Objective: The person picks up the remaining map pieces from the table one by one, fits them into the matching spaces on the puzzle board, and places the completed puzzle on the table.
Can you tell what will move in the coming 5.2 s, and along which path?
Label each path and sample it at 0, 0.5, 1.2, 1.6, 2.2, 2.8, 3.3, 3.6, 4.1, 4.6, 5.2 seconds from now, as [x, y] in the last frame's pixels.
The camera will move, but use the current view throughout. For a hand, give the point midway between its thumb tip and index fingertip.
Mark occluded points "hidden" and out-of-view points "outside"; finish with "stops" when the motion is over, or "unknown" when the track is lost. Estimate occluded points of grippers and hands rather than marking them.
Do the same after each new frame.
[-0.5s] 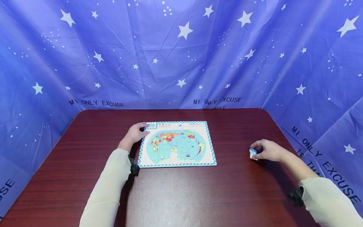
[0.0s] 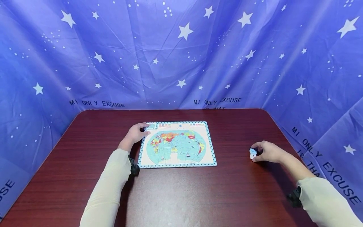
light blue map puzzle piece: [253, 153] [252, 153] [243, 150] [234, 149] [222, 148] [213, 147] [208, 148] [203, 149] [196, 151] [190, 152] [183, 154]
right hand: [255, 156] [255, 156] [246, 153] [237, 151] [224, 149] [216, 149] [209, 150] [205, 151] [198, 152] [191, 154] [184, 156]

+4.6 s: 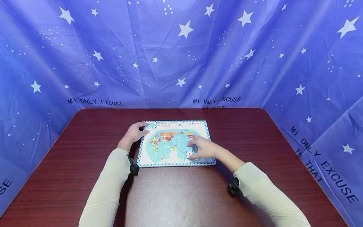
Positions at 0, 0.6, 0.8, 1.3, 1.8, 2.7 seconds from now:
light blue map puzzle piece: [189, 151] [182, 153] [179, 153] [173, 154] [173, 155] hidden
right hand: [191, 153] [183, 156] [180, 156] [174, 157] [174, 157] unknown

